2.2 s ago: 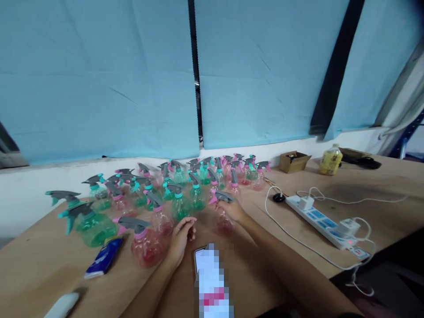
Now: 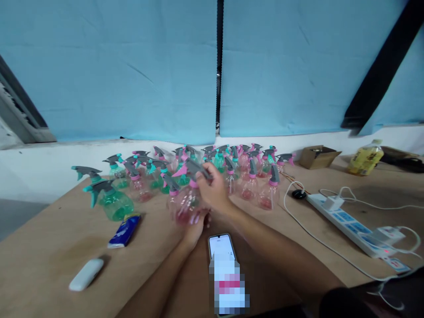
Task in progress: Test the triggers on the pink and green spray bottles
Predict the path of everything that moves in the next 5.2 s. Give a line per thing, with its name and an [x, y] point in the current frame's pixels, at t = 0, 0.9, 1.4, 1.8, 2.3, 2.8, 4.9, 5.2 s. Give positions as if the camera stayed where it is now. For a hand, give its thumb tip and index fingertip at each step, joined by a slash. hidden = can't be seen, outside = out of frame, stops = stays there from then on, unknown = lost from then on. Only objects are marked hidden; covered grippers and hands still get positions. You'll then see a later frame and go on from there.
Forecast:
pink spray bottle: [188, 198] [217, 207] [217, 208] [217, 207] [217, 208] [217, 208] [161, 234] [160, 233]
right hand: [196, 173]/[198, 175] [213, 195]/[209, 196] [214, 196]/[208, 196] [214, 197]/[209, 197] [215, 198]/[210, 199] [215, 198]/[209, 199] [148, 216]/[149, 211] [175, 183]/[176, 171]

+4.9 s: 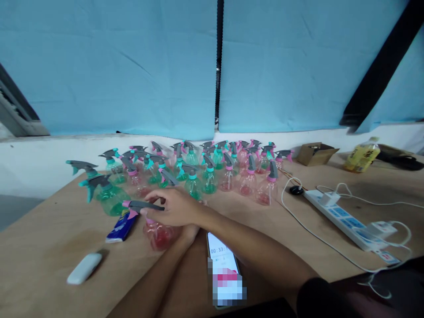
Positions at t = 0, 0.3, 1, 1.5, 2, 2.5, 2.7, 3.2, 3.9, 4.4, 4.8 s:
pink spray bottle: [171, 186] [171, 186] [195, 180] [214, 189] [214, 200] [215, 201] [215, 200] [215, 201] [215, 202] [219, 193] [194, 184]
right hand: [145, 211]/[146, 206] [173, 178]/[174, 166] [203, 156]/[203, 153] [207, 176]/[206, 173] [207, 192]/[203, 193] [210, 192]/[206, 193] [210, 193]/[203, 190] [211, 193]/[204, 191] [209, 192]/[205, 193] [213, 173]/[213, 174] [194, 156]/[193, 158]

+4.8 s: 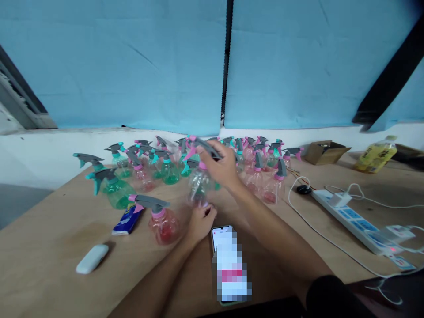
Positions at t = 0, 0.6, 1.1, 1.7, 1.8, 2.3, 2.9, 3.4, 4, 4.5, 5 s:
pink spray bottle: [200, 179] [168, 200] stops
green spray bottle: [199, 179] [199, 179] [196, 181] [208, 187] [209, 187] [213, 194] [216, 198] [216, 198] [217, 198] [212, 193] [193, 188]
left hand: [215, 210]/[214, 220] [211, 214]/[217, 210] [213, 209]/[214, 219] [207, 203]/[207, 215] [206, 202]/[205, 214] [204, 200]/[205, 211] [206, 200]/[207, 210] [205, 200]/[207, 208] stops
right hand: [201, 150]/[199, 153] [156, 189]/[168, 190] [185, 161]/[185, 152] [202, 173]/[199, 169] [202, 176]/[199, 170] [206, 184]/[198, 180] [210, 186]/[203, 185] [211, 186]/[203, 185] [211, 186]/[204, 184] [205, 182]/[198, 175] [188, 183]/[187, 169]

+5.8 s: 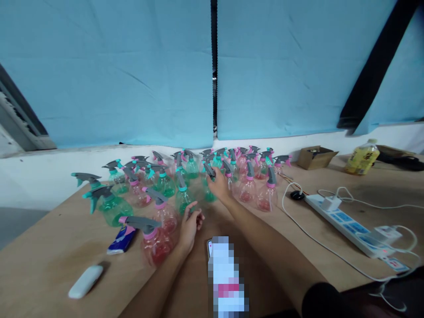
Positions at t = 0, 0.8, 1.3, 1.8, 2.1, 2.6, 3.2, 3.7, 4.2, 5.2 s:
green spray bottle: [211, 186] [214, 209] [214, 209] [214, 210] [214, 210] [214, 209] [212, 197] [211, 193] [206, 188] [205, 187]
left hand: [200, 210]/[197, 203] [199, 208]/[196, 213] [201, 209]/[197, 214] stops
right hand: [207, 176]/[210, 168] [206, 197]/[202, 199] [208, 199]/[203, 199] [209, 200]/[202, 199] [208, 200]/[201, 198] [207, 197]/[200, 195] [207, 193]/[213, 183] [211, 193]/[214, 182] [206, 196]/[212, 183] [223, 189]/[233, 174]

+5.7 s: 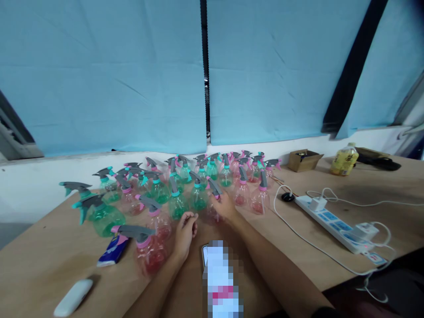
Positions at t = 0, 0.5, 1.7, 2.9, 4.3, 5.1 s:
pink spray bottle: [216, 203] [211, 215] [211, 218] [214, 209] [218, 194] [218, 186]
right hand: [210, 196]/[209, 188] [206, 208]/[201, 206] [206, 210]/[203, 210] [210, 195]/[209, 199] [217, 193]/[222, 186] [232, 192]/[243, 181]

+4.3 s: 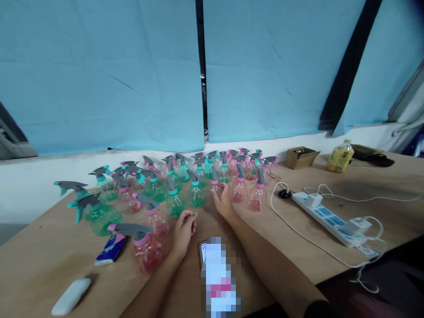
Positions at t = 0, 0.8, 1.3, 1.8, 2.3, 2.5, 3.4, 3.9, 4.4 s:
pink spray bottle: [240, 188] [238, 187] [238, 188] [231, 198] [219, 212] [219, 213] [216, 216] stops
right hand: [215, 191]/[220, 183] [229, 190]/[240, 179] [235, 186]/[248, 176] [228, 189]/[233, 178] [213, 203]/[209, 198] [213, 203]/[208, 202] [211, 207]/[204, 207] stops

